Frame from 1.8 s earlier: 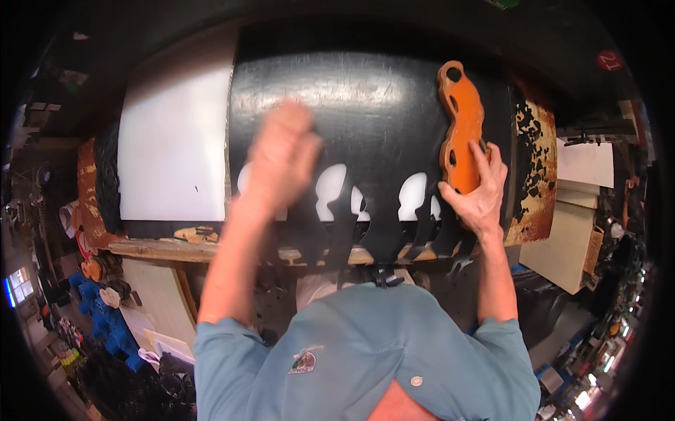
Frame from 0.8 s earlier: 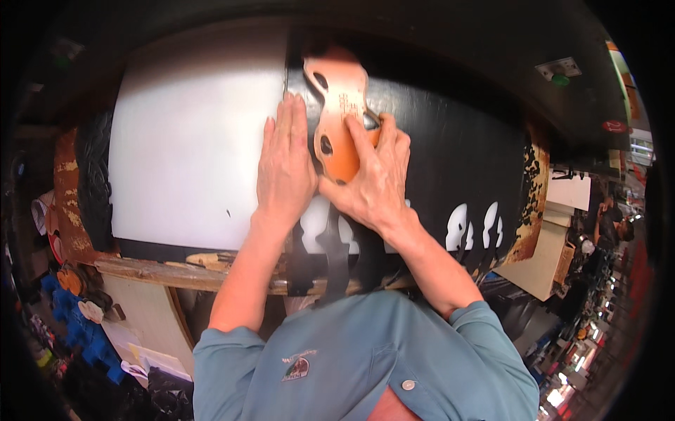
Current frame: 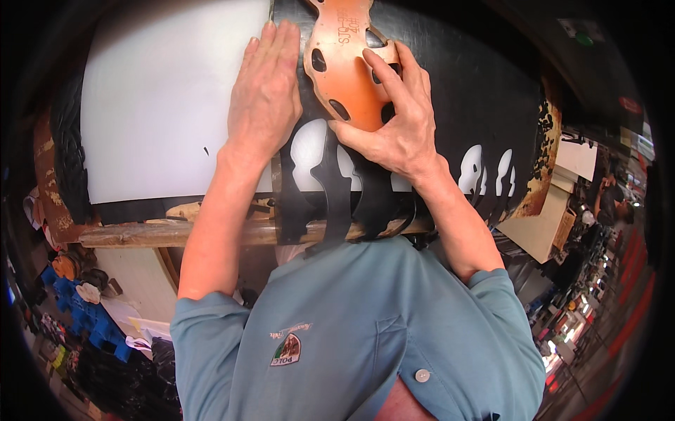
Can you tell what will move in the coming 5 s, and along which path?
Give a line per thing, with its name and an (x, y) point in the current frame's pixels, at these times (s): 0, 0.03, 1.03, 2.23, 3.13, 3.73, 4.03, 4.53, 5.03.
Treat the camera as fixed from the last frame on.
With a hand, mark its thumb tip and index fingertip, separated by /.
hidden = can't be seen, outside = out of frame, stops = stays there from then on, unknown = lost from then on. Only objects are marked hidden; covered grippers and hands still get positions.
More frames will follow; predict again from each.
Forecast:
orange cutting die: (346, 55) (346, 55) (320, 123) (320, 123) (315, 46) (378, 56) (422, 60) (465, 125) (448, 144)
large black leather sheet: (438, 111) (438, 111) (406, 148) (394, 139) (391, 112) stops
sliding press table with white cutting board: (169, 111) (169, 111) (151, 183) (157, 209) (163, 109) stops
black openwork leather shoe upper: hidden hidden hidden hidden hidden (363, 67) (285, 70) (295, 79) (304, 81)
left hand: (287, 63)/(296, 23) (287, 63)/(296, 24) (311, 179)/(305, 189) (334, 175)/(322, 189) (287, 102)/(282, 71) (365, 133)/(340, 113) (259, 108)/(271, 112) (260, 137)/(269, 123) (295, 145)/(306, 142)
right hand: (343, 124)/(365, 57) (341, 124)/(363, 57) (561, 143)/(550, 139) (450, 155)/(455, 157) (318, 117)/(332, 48) (400, 100)/(389, 44) (446, 111)/(421, 53) (448, 174)/(478, 136) (312, 162)/(300, 112)

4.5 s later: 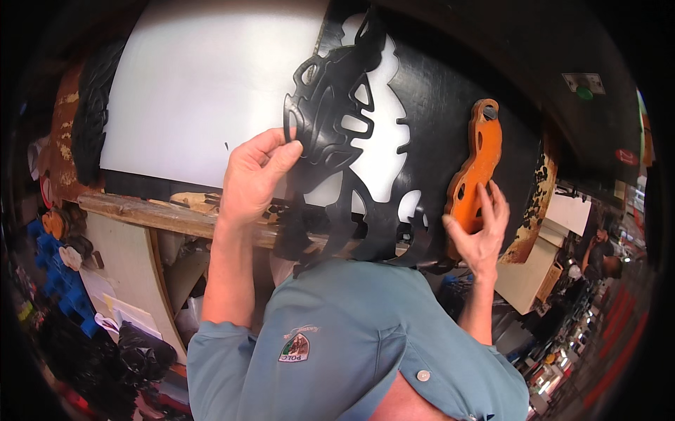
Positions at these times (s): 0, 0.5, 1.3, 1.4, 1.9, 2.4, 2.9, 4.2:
orange cutting die: (477, 168) (468, 178) (468, 178) (468, 178) (468, 178) (468, 178) (468, 178) (457, 140)
black openwork leather shoe upper: (332, 100) (344, 103) (271, 137) (249, 125) (137, 134) (56, 88) (92, 118) hidden
black leather offcut strip: hidden hidden (462, 96) (449, 82) (435, 81) (436, 75) (434, 83) hidden
left hand: (295, 145)/(304, 135) (330, 158)/(340, 158) (214, 183)/(220, 186) (186, 178)/(194, 180) (89, 158)/(101, 159) (36, 112)/(45, 107) (73, 153)/(69, 157) (371, 64)/(372, 42)
right hand: (453, 213)/(486, 180) (342, 178)/(344, 129) (525, 90)/(515, 97) (512, 98)/(500, 109) (495, 101)/(483, 109) (496, 104)/(483, 104) (488, 105)/(476, 109) (420, 164)/(454, 116)

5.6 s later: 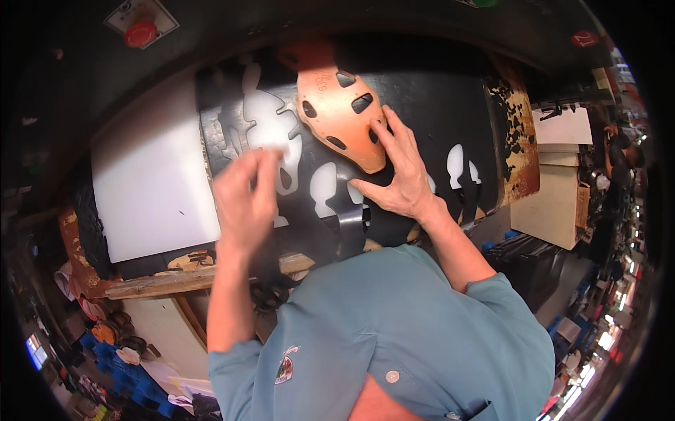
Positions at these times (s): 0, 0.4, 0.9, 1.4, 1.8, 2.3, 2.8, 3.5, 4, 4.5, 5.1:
orange cutting die: (335, 103) (330, 113) hidden hidden hidden (316, 114) (313, 103) (337, 93) (338, 101) (410, 115) (389, 123)
large black leather sheet: (343, 163) (355, 177) (360, 194) (360, 193) (362, 192) (368, 159) (323, 151) stops
sliding press table with white cutting board: (150, 174) (150, 207) (157, 241) (158, 250) (159, 242) (150, 198) (156, 178) stops
black openwork leather shoe upper: hidden hidden hidden hidden hidden hidden hidden hidden (342, 131) (278, 139) (292, 136)
left hand: (272, 160)/(279, 154) (324, 232)/(322, 237) (306, 213)/(302, 218) (315, 210)/(311, 213) (319, 212)/(316, 214) (322, 236)/(319, 238) (276, 170)/(279, 162) (304, 134)/(287, 110) (355, 170)/(351, 151) (249, 190)/(260, 183) (286, 195)/(289, 184)
right hand: (353, 178)/(369, 117) (362, 156)/(381, 109) (471, 145)/(473, 149) (415, 169)/(424, 177) (427, 171)/(426, 172) (440, 106)/(447, 82) (325, 162)/(342, 96) (358, 127)/(350, 84) (345, 114)/(343, 86) (417, 152)/(428, 111) (306, 199)/(296, 157)

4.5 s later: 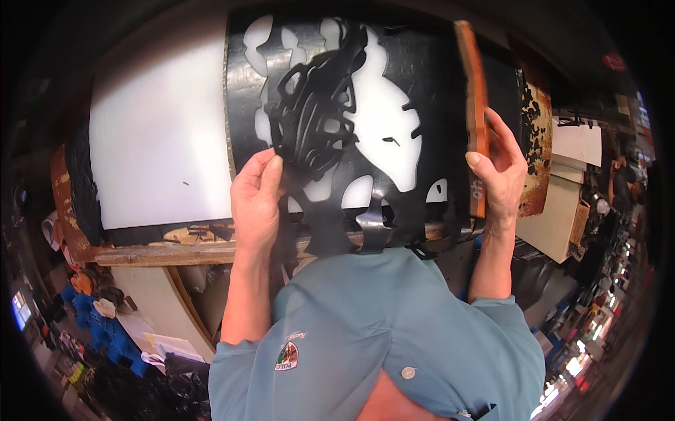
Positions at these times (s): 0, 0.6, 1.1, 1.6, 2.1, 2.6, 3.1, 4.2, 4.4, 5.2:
black openwork leather shoe upper: (314, 105) (337, 107) (337, 107) (322, 125) (323, 116) (260, 142) (275, 136) (174, 124) (92, 150) (75, 166)
black leather offcut strip: hidden hidden (351, 168) (389, 94) (344, 126) (445, 51) hidden hidden hidden hidden
left hand: (273, 160)/(285, 152) (321, 176)/(325, 161) (326, 176)/(334, 180) (302, 193)/(308, 186) (314, 188)/(321, 184) (219, 227)/(225, 225) (209, 230)/(211, 235) (100, 187)/(105, 181) (66, 200)/(71, 195) (93, 199)/(89, 193)
right hand: (467, 155)/(483, 112) (343, 183)/(342, 135) (342, 175)/(328, 150) (422, 69)/(406, 76) (331, 160)/(329, 150) (508, 59)/(493, 58) (349, 90)/(360, 40) (337, 49)/(333, 48) (341, 50)/(339, 50) (376, 42)/(379, 25)

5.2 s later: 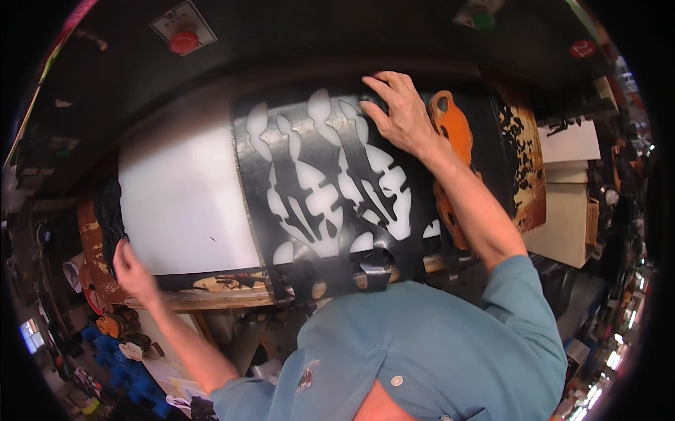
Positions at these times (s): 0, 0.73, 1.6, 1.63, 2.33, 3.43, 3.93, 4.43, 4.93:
orange cutting die: (454, 147) (454, 147) (524, 175) (534, 174) (489, 154) (482, 158) (487, 157) (490, 154) (362, 141)
large black leather sheet: (359, 184) (378, 186) (351, 174) (345, 176) (345, 176) (345, 176) (345, 176) (345, 176) (328, 175)
left hand: (128, 246)/(123, 241) (337, 146)/(331, 121) (250, 150)/(242, 127) (244, 152)/(235, 130) (245, 153)/(237, 131) (244, 152)/(234, 131) (260, 152)/(249, 127) (404, 257)/(415, 223) (299, 166)/(285, 141)
right hand: (361, 103)/(361, 86) (491, 127)/(488, 120) (526, 222)/(520, 171) (540, 225)/(531, 172) (473, 188)/(505, 154) (488, 156)/(501, 140) (483, 181)/(506, 156) (476, 198)/(499, 159) (385, 204)/(384, 147)

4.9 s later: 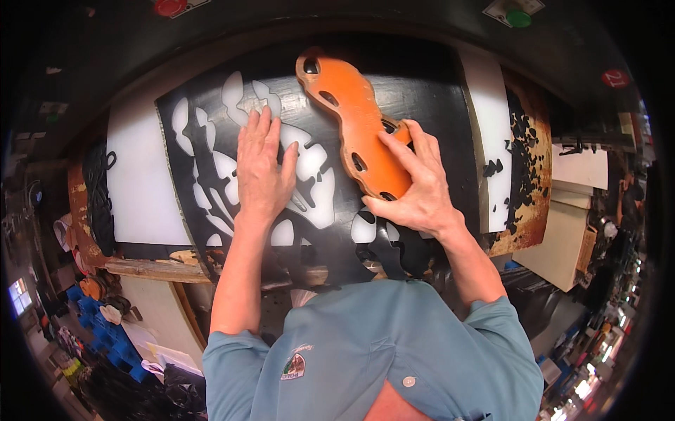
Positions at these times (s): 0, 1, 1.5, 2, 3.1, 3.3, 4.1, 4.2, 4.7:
large black leather sheet: (322, 158) (326, 178) (336, 194) (337, 205) (345, 223) (343, 210) (329, 176) stops
sliding press table with white cutting board: (140, 179) (140, 179) (147, 204) (151, 229) (158, 268) (153, 260) (140, 181) stops
left hand: (290, 145)/(277, 116) (294, 138)/(276, 112) (327, 260)/(325, 264) (331, 242)/(322, 253) (332, 237)/(328, 241) (337, 242)/(330, 243) (288, 174)/(285, 161) (281, 133)/(277, 112) (297, 117)/(285, 93)
right hand: (375, 197)/(382, 136) (389, 195)/(397, 138) (386, 194)/(407, 142) (494, 192)/(495, 194) (437, 223)/(440, 226) (439, 228)/(442, 231) (480, 109)/(489, 100) (404, 155)/(423, 113) (369, 188)/(365, 119)

